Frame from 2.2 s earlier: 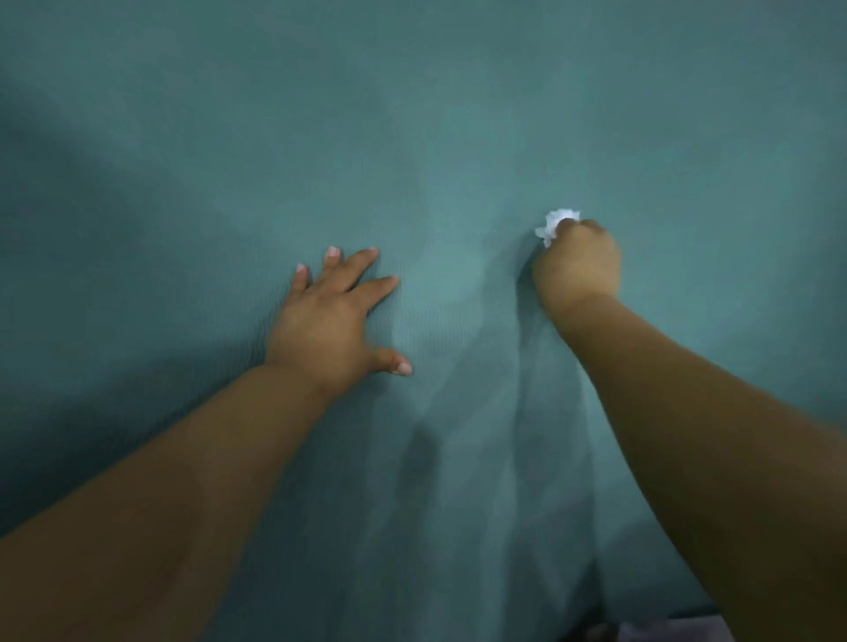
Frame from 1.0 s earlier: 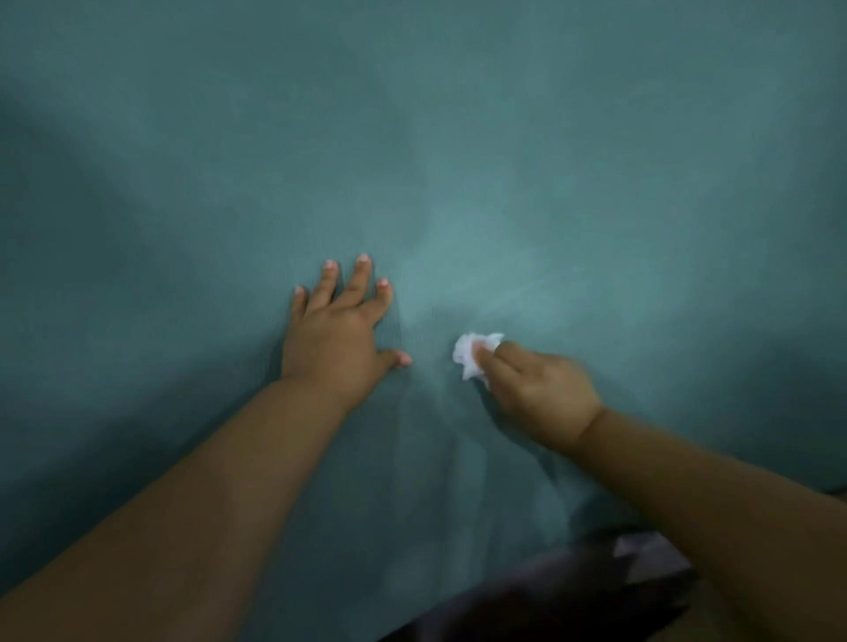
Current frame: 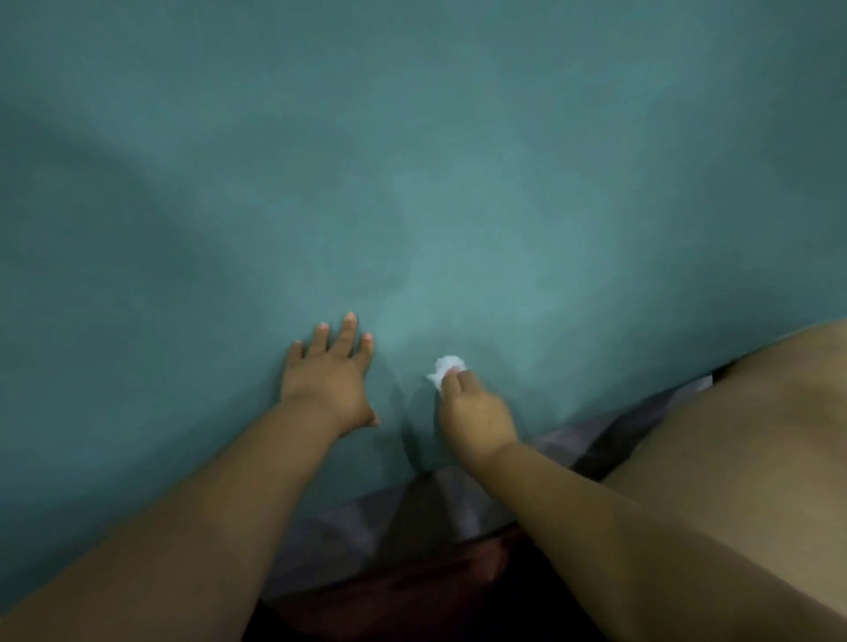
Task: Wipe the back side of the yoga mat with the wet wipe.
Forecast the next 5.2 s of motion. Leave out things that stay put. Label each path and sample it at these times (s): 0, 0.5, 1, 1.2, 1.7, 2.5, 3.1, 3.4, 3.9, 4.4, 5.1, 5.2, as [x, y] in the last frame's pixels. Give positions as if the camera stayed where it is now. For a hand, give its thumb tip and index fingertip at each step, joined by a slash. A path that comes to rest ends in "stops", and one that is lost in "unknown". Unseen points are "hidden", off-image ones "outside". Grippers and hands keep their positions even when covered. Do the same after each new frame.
crumpled white wet wipe: [447, 371] [519, 385] [443, 378] [414, 377] [449, 282] [346, 261] [372, 151] [291, 241] [310, 370] [332, 432] [420, 419] [449, 411]
left hand: [381, 413]/[369, 326] [383, 413]/[367, 326] [326, 402]/[306, 336] [328, 400]/[311, 341] [294, 333]/[282, 287] [297, 318]/[275, 258] [302, 309]/[275, 256] [304, 308]/[277, 254] [299, 363]/[277, 295] [290, 426]/[279, 361] [300, 524]/[287, 427] [288, 524]/[285, 426]
right hand: [449, 417]/[449, 397] [514, 403]/[512, 384] [458, 396]/[449, 366] [420, 409]/[411, 370] [439, 293]/[437, 274] [365, 254]/[351, 251] [363, 160]/[362, 148] [310, 255]/[282, 231] [325, 401]/[312, 380] [344, 461]/[319, 421] [408, 432]/[413, 419] [445, 425]/[451, 409]

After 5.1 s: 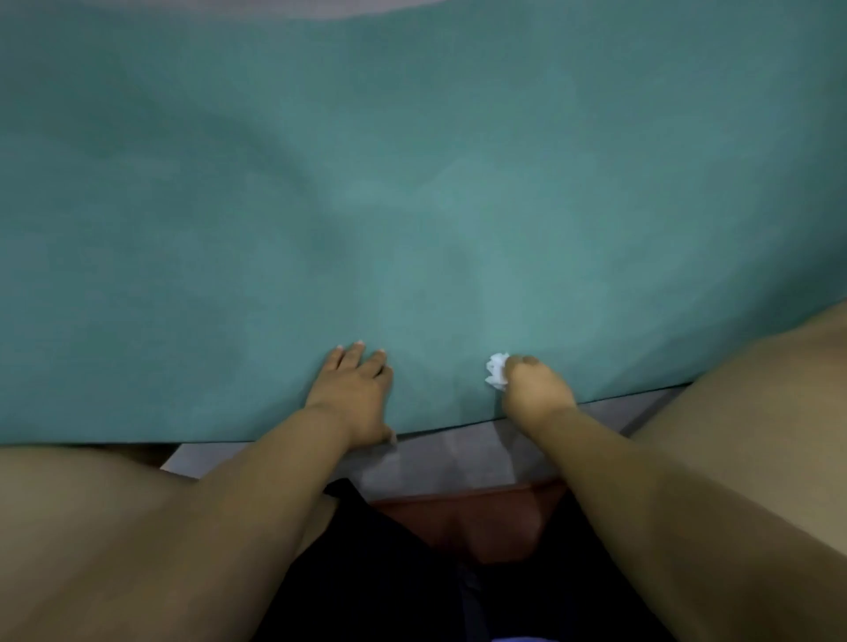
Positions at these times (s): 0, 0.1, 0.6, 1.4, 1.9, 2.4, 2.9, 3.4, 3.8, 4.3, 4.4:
green yoga mat: [450, 212] [450, 212] [450, 212] [561, 124] [678, 19] [686, 153] [634, 167] [582, 205] stops
crumpled white wet wipe: [499, 371] [525, 366] [543, 354] [811, 62] outside [837, 253] [654, 178] [618, 158] [573, 168] [596, 167] [584, 155]
left hand: [398, 432]/[391, 361] [388, 433]/[389, 360] [411, 363]/[403, 350] [486, 299]/[548, 242] [661, 267]/[800, 231] [576, 366]/[556, 351] [497, 276]/[485, 238] [482, 261]/[463, 199] [488, 261]/[466, 198] stops
right hand: [488, 379]/[492, 372] [521, 376]/[526, 367] [544, 383]/[520, 348] [843, 145]/[790, 97] outside [838, 246]/outside [656, 172]/[650, 179] [634, 161]/[634, 157] [562, 177]/[564, 181] [598, 164]/[611, 153] [582, 151]/[591, 144]

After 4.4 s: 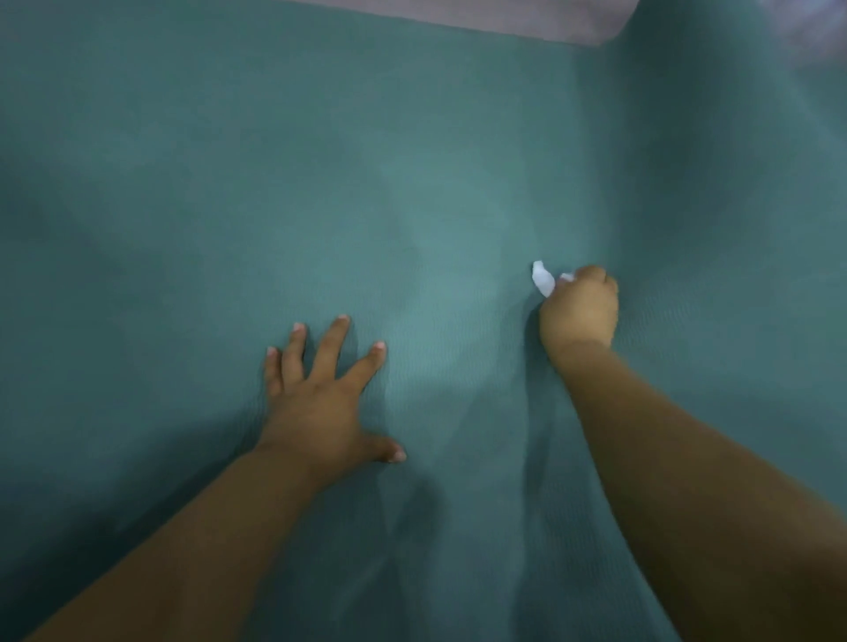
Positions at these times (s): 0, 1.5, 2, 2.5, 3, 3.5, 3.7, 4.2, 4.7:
crumpled white wet wipe: [549, 279] [554, 383] [550, 433] [542, 485] [505, 537] [439, 632] [590, 588] [577, 606] [419, 595]
left hand: [411, 446]/[382, 330] [393, 479]/[375, 346] [384, 492]/[372, 396] [383, 563]/[372, 440] [378, 561]/[369, 440] [368, 574]/[363, 456] [345, 621]/[349, 496] outside/[307, 548] [237, 610]/[243, 514]
right hand: [547, 276]/[558, 265] [555, 403]/[561, 388] [555, 440]/[553, 417] [530, 498]/[550, 467] [499, 552]/[521, 513] outside [582, 582]/[612, 552] [581, 604]/[598, 570] [401, 609]/[425, 549]

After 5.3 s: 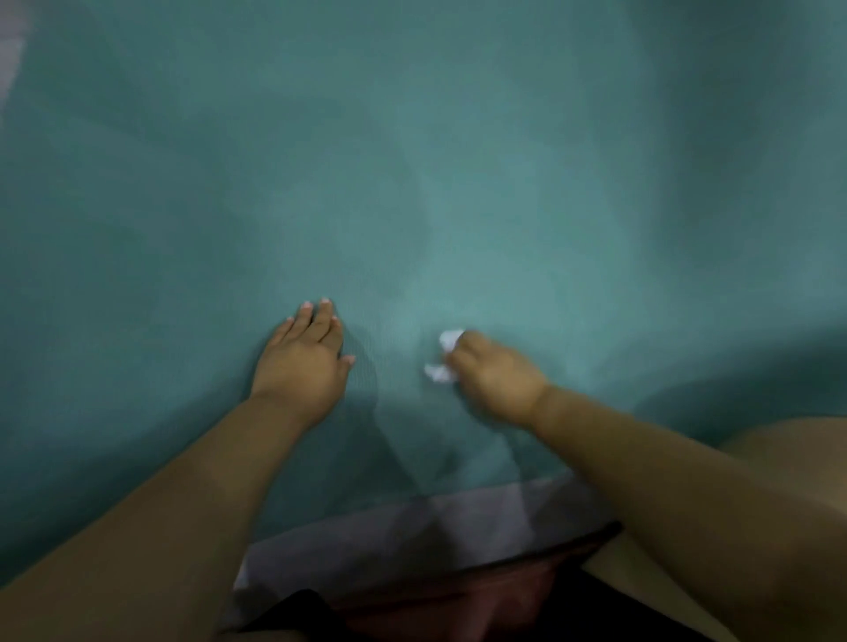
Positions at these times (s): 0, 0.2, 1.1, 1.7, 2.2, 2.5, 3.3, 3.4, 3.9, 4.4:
crumpled white wet wipe: [445, 357] [500, 272] [409, 271] [387, 216] [330, 209] [442, 177] [329, 365] [372, 348] [358, 397] [361, 455]
left hand: [352, 348]/[333, 303] [357, 315]/[335, 270] [337, 258]/[326, 224] [340, 263]/[328, 219] [335, 271]/[322, 221] [324, 291]/[303, 231] [321, 291]/[303, 233] [319, 300]/[302, 242] [309, 395]/[312, 319] [334, 430]/[321, 349]
right hand: [444, 378]/[451, 356] [503, 269]/[518, 260] [404, 281]/[408, 257] [383, 222]/[390, 194] [332, 219]/[352, 205] [451, 175]/[447, 145] [346, 373]/[348, 359] [382, 370]/[392, 348] [371, 402]/[367, 365] [374, 453]/[369, 412]

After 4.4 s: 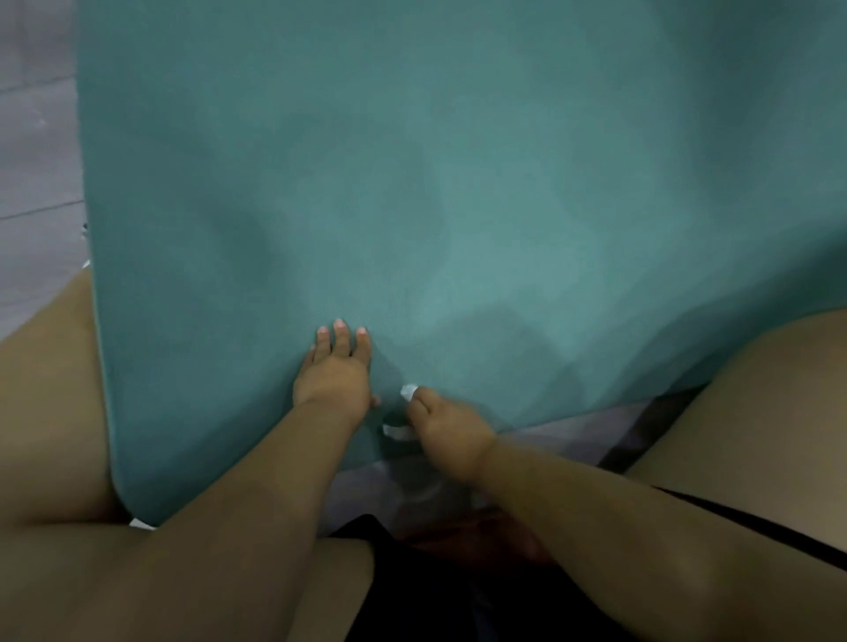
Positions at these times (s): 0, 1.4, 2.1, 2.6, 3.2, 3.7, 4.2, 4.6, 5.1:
green yoga mat: [556, 192] [556, 192] [587, 121] [553, 69] [701, 36] [607, 97] [583, 40] [590, 78] [619, 128]
crumpled white wet wipe: [405, 409] [531, 371] [576, 336] outside outside outside outside outside [658, 292]
left hand: [379, 391]/[358, 320] [448, 436]/[443, 357] [428, 352]/[430, 328] [483, 349]/[529, 222] [683, 300]/[806, 229] [541, 336]/[615, 280] [601, 334]/[743, 249] [562, 377]/[658, 323] [551, 434]/[564, 361]
right hand: [416, 406]/[408, 372] [533, 401]/[517, 341] [543, 404]/[539, 336] outside/[812, 37] outside outside outside outside [656, 330]/[646, 288]

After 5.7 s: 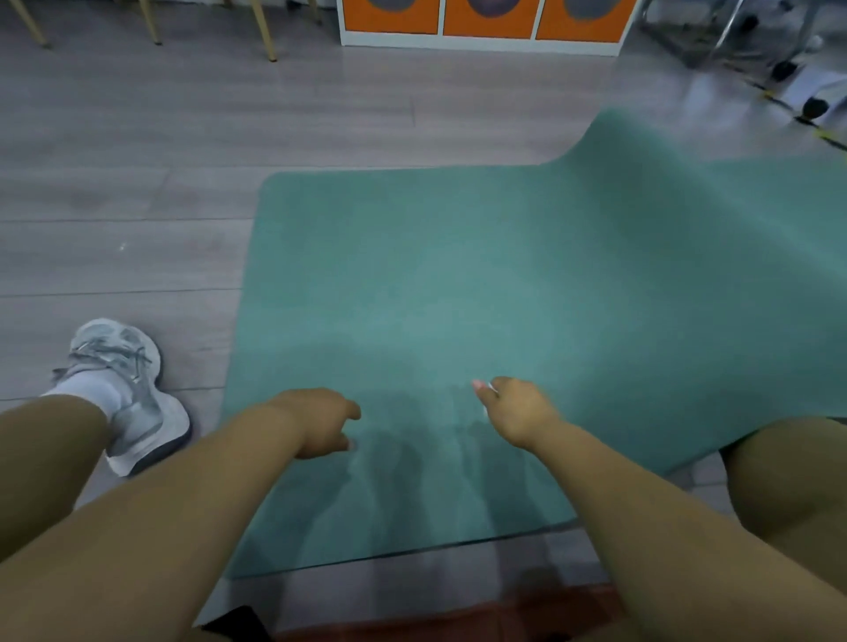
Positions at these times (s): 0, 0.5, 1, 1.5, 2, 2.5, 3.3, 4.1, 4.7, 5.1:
crumpled white wet wipe: [490, 387] [414, 322] [407, 339] [386, 354] [387, 366] [442, 311] [353, 325] [458, 342] [470, 367] [417, 417]
left hand: [357, 437]/[363, 404] [331, 384]/[339, 364] [329, 368]/[326, 362] [326, 371]/[326, 358] [325, 372]/[326, 360] [326, 367]/[307, 336] [327, 364]/[307, 347] [327, 377]/[309, 344] [330, 416]/[319, 376] [340, 456]/[328, 405]
right hand: [480, 381]/[493, 405] [414, 312]/[417, 320] [415, 341]/[420, 342] [383, 336]/[397, 336] [387, 356]/[393, 350] [438, 315]/[437, 322] [360, 326]/[361, 336] [453, 341]/[458, 343] [467, 368]/[467, 366] [425, 426]/[421, 424]

